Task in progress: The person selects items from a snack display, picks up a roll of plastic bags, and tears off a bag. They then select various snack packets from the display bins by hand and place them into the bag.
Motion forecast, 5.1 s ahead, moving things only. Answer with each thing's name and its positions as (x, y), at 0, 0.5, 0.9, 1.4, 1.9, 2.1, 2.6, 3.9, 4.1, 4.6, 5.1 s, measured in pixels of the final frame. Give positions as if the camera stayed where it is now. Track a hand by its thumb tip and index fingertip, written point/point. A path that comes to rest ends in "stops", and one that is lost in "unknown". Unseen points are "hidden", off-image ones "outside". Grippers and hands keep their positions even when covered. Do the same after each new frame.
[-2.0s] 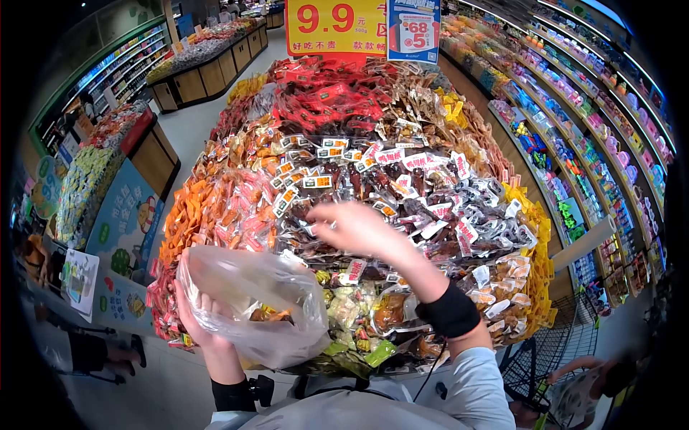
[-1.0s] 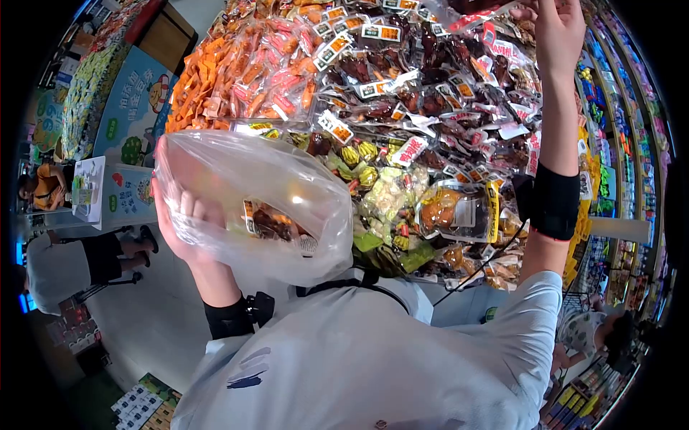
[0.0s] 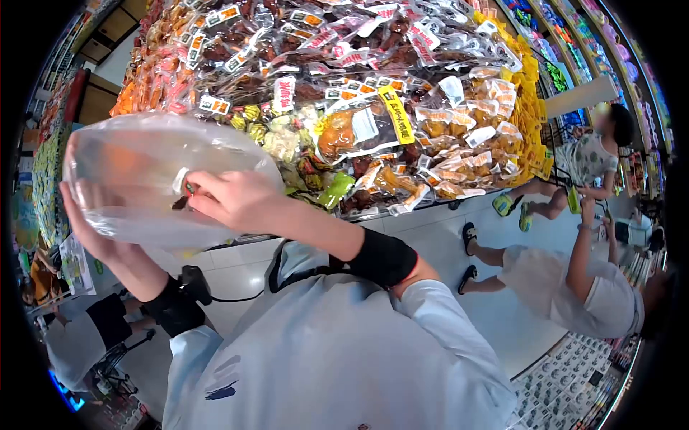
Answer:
clear plastic bag: (162, 181) (175, 211) (224, 259) (366, 320) (390, 328) (381, 331) (382, 317) (533, 133) (509, 139) (546, 133) (441, 375)
dark meat snack packet with red top: (185, 196) hidden hidden hidden hidden hidden hidden hidden hidden (529, 134) outside
orange snack packet with white label: hidden (445, 122) (445, 122) (445, 122) (447, 122) (447, 122) (449, 122) (543, 126) (479, 134) (531, 144) (189, 299)
left hand: (70, 196)/(84, 171) (31, 216)/(33, 185) (64, 325)/(57, 297) outside outside outside outside/(310, 420) (550, 80)/(525, 59) (514, 76)/(492, 53) (441, 238)/(539, 163) outside
right hand: (196, 209)/(194, 182) (353, 254)/(352, 253) (500, 172)/(499, 164) (481, 119)/(478, 111) (424, 139)/(424, 130) (431, 120)/(430, 122) (465, 125)/(465, 112) (539, 136)/(537, 130) (482, 158)/(473, 144) (556, 109)/(553, 108) (644, 136)/(614, 96)

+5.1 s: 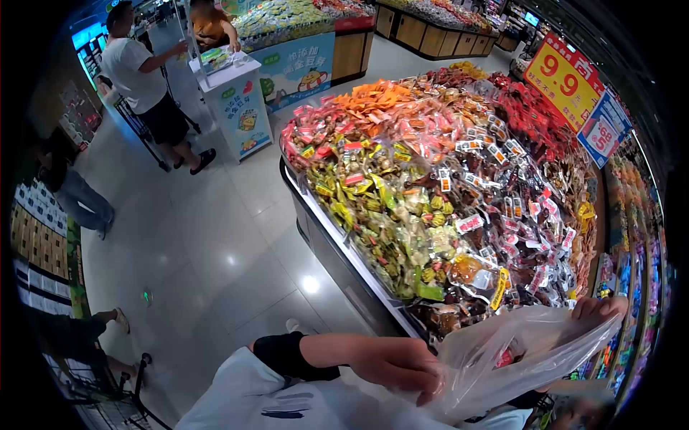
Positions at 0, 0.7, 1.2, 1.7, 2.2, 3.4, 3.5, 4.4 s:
clear plastic bag: (517, 355) (217, 95) (227, 63) (287, 37) (353, 20) (460, 31) (466, 34) (494, 48)
dark meat snack packet with red top: (506, 355) (233, 113) (229, 71) (285, 37) hidden (462, 36) (467, 38) hidden
orange snack packet with white label: (407, 222) (227, 109) hidden hidden hidden hidden hidden hidden
left hand: (433, 382)/(410, 397) (183, 104)/(194, 99) (208, 58)/(222, 55) (278, 19)/(289, 22) (341, 1)/(346, 2) (457, 16)/(462, 17) (464, 19)/(469, 21) (497, 35)/(504, 40)
right hand: (611, 313)/(607, 304) (243, 80)/(243, 86) (253, 70)/(254, 70) (310, 81)/(313, 84) (372, 45)/(374, 47) (493, 74)/(498, 75) (493, 67)/(497, 67) (466, 51)/(465, 52)

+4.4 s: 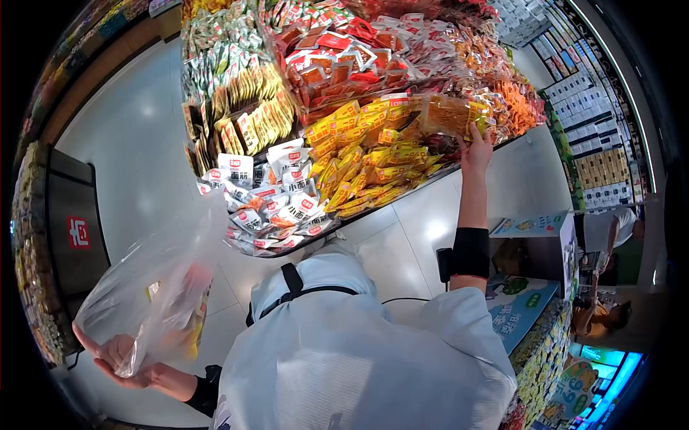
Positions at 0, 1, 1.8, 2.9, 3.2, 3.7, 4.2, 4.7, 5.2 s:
clear plastic bag: (151, 296) (358, 135) (340, 117) (315, 132) (320, 127) (304, 125) (297, 128) (302, 185) (312, 121)
dark meat snack packet with red top: hidden (361, 140) (352, 129) (337, 138) (330, 130) hidden hidden hidden (317, 132)
long yellow snack packet: (452, 116) (428, 94) (427, 87) (455, 64) (439, 73) (440, 44) (354, 93) (405, 8) (448, 7)
left hand: (96, 355)/(74, 316) (284, 135)/(251, 104) (272, 97)/(238, 82) (253, 91)/(213, 106) (239, 123)/(219, 105) (246, 150)/(269, 184) (263, 162)/(260, 179) (216, 216)/(219, 209) (237, 122)/(209, 109)
right hand: (472, 121)/(473, 121) (461, 82)/(457, 76) (447, 45)/(442, 39) (441, 28)/(444, 32) (423, 48)/(422, 46) (411, 19)/(408, 12) (319, 70)/(314, 52) outside outside

